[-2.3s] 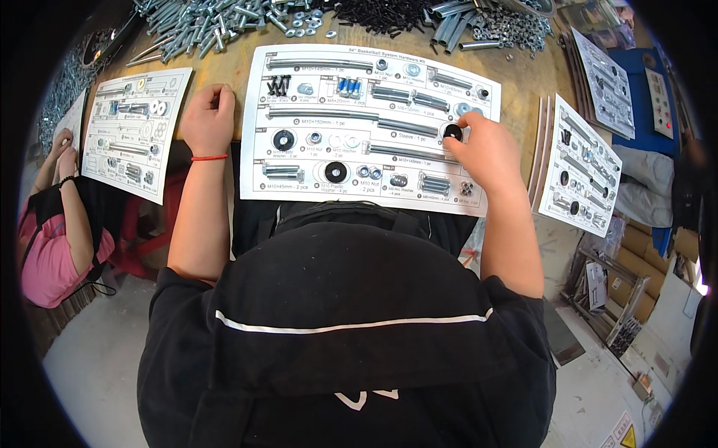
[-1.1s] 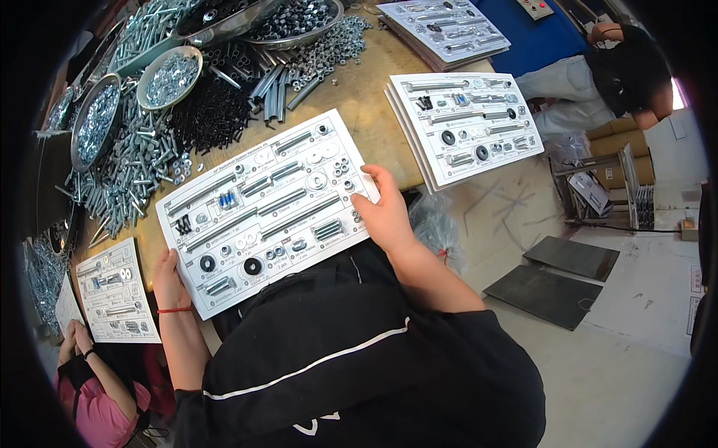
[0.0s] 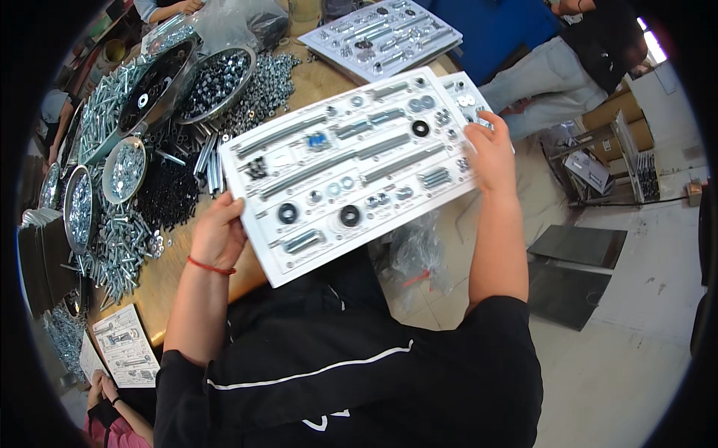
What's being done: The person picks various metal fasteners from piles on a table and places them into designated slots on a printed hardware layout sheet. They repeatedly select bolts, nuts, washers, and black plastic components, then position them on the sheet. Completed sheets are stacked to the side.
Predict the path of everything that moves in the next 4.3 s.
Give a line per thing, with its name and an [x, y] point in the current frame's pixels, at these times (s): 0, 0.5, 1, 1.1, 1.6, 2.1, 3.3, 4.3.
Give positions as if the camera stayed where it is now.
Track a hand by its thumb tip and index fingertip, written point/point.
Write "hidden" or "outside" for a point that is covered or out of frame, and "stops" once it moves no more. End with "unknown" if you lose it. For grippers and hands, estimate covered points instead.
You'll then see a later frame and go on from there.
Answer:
printed hardware sheet with large black washers: [350, 170] [359, 165] [415, 143] [423, 128] [465, 92] stops
partly filled printed hardware sheet: [126, 347] [126, 347] [126, 347] [126, 347] [126, 347] [134, 330] [275, 225] [285, 223]
left hand: [243, 198]/[254, 182] [269, 197]/[277, 179] [325, 174]/[327, 174] [341, 165]/[342, 168] [109, 333]/[106, 331] [116, 378]/[115, 372] [230, 326]/[231, 334] [200, 192]/[196, 194]
right hand: [468, 128]/[480, 114] [481, 119]/[492, 112] [504, 99]/[514, 92] [508, 73]/[518, 63] [222, 220]/[193, 204] [169, 288]/[150, 255] [348, 116]/[348, 103] [219, 173]/[222, 170]

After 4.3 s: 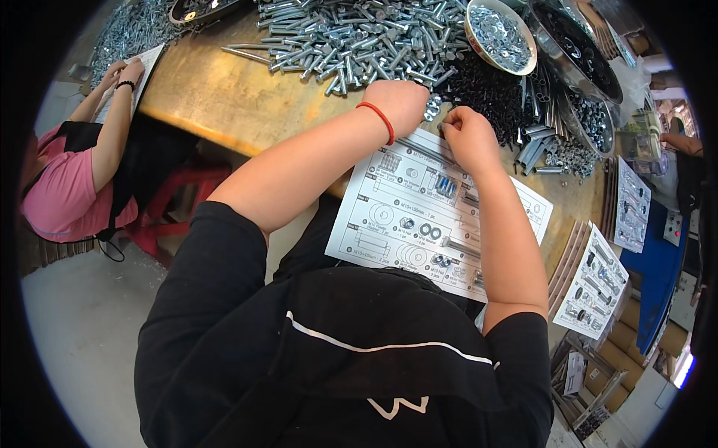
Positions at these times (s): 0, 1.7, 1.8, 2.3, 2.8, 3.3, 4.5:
left hand: [417, 116]/[410, 112] [427, 112]/[426, 107] [408, 98]/[405, 92] [402, 141]/[401, 129] [444, 263]/[451, 256] [459, 255]/[461, 242] [410, 94]/[407, 84]
right hand: [446, 127]/[449, 126] [456, 129]/[457, 128] [446, 129]/[449, 128] [469, 160]/[469, 156] [469, 278]/[470, 271] [483, 273]/[490, 260] [463, 80]/[464, 82]

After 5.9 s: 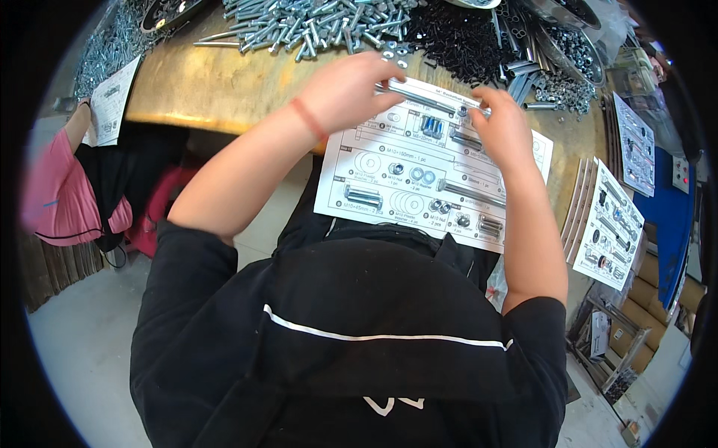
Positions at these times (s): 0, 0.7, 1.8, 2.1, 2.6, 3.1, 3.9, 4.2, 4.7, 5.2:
bunch of small black screws: hidden [450, 75] [373, 105] [372, 109] stops
small black screw: hidden hidden hidden hidden hidden [468, 82] [402, 111] [377, 109] stops
left hand: [396, 98]/[397, 78] [446, 79]/[443, 74] [363, 106]/[368, 101] [360, 117]/[363, 108] [354, 114]/[353, 99] [447, 78]/[440, 72] [382, 124]/[377, 118] [373, 124]/[363, 115] [357, 119]/[342, 112] [354, 117]/[342, 117]
right hand: [467, 111]/[470, 97] [509, 87]/[507, 83] [383, 110]/[383, 108] [386, 107]/[384, 104] [400, 116]/[403, 106] [468, 86]/[476, 85] [413, 110]/[411, 106] [391, 108]/[385, 103] [436, 65]/[437, 53] outside

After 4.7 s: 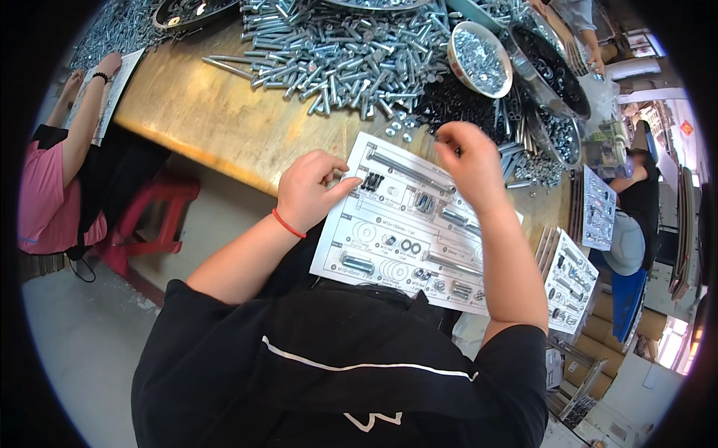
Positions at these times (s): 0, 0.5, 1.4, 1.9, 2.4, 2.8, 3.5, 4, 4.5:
bunch of small silver washers: hidden hidden [476, 58] [477, 55] [473, 60] [455, 75] [365, 208] [404, 209] [423, 250]
left hand: [355, 185]/[343, 175] [353, 182]/[342, 181] [353, 182]/[343, 185] [353, 182]/[343, 184] [351, 180]/[343, 184] [344, 153]/[348, 149] [374, 163]/[393, 185] [401, 200]/[418, 214] [423, 267]/[421, 255]
right hand: [439, 145]/[442, 133] [477, 64]/[478, 56] [474, 63]/[477, 58] [473, 62]/[478, 53] [472, 63]/[476, 59] [451, 80]/[450, 81] [377, 220]/[372, 206] [414, 220]/[418, 215] [427, 263]/[430, 251]

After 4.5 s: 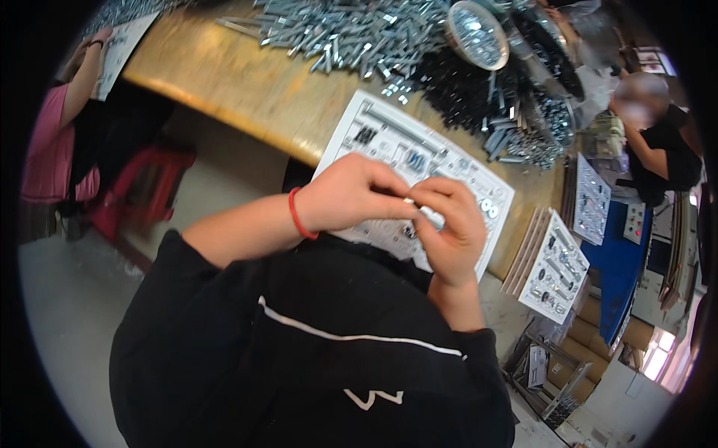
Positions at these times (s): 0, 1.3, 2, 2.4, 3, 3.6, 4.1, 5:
bunch of small silver washers: [411, 203] [402, 158] [379, 149] [388, 148] stops
long silver hex bolt: hidden hidden [241, 25] [241, 25] [260, 24] [300, 11] [384, 171] [384, 174]
left hand: [409, 212]/[408, 203] [357, 167]/[365, 165] [376, 139]/[381, 155] [311, 52]/[307, 47] [257, 30]/[265, 23] [297, 20]/[300, 11] [352, 163]/[355, 154] [325, 125]/[323, 114]
right hand: [413, 210]/[416, 193] [400, 161]/[401, 151] [382, 144]/[382, 134] [502, 62]/[522, 45] [479, 196]/[487, 180] [447, 187]/[454, 173] [416, 195]/[418, 185] [494, 159]/[490, 146]

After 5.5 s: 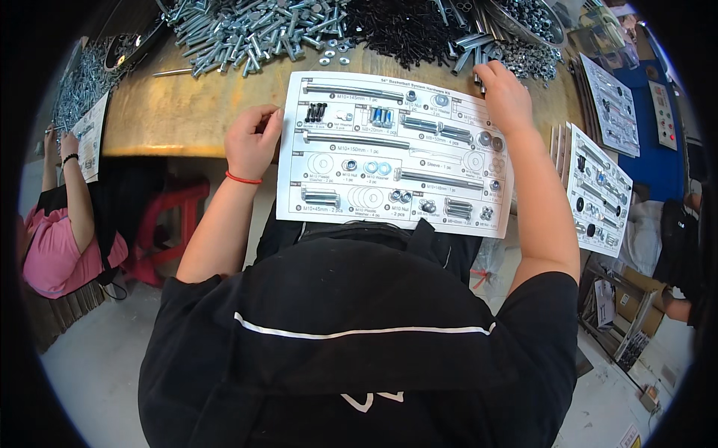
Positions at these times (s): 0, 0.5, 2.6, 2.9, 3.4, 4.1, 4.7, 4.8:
silver metal sleeve: hidden [484, 70] [437, 157] stops
small silver fastener: hidden hidden outside [467, 92] [471, 112] [465, 115] [460, 118] hidden
silver lock nut: hidden hidden hidden [533, 32] [499, 121] [499, 121] [499, 121] hidden
left hand: [280, 115]/[276, 112] [280, 110]/[275, 110] outside [465, 92]/[471, 84] [479, 115]/[478, 105] [492, 76]/[485, 68] [495, 83]/[490, 79] [500, 119]/[495, 113]
right hand: [488, 84]/[477, 75] [493, 85]/[483, 78] [534, 9]/[529, 3] [526, 37]/[532, 32] [506, 117]/[511, 109] [515, 84]/[519, 78] [513, 95]/[515, 92] [514, 101]/[516, 98]

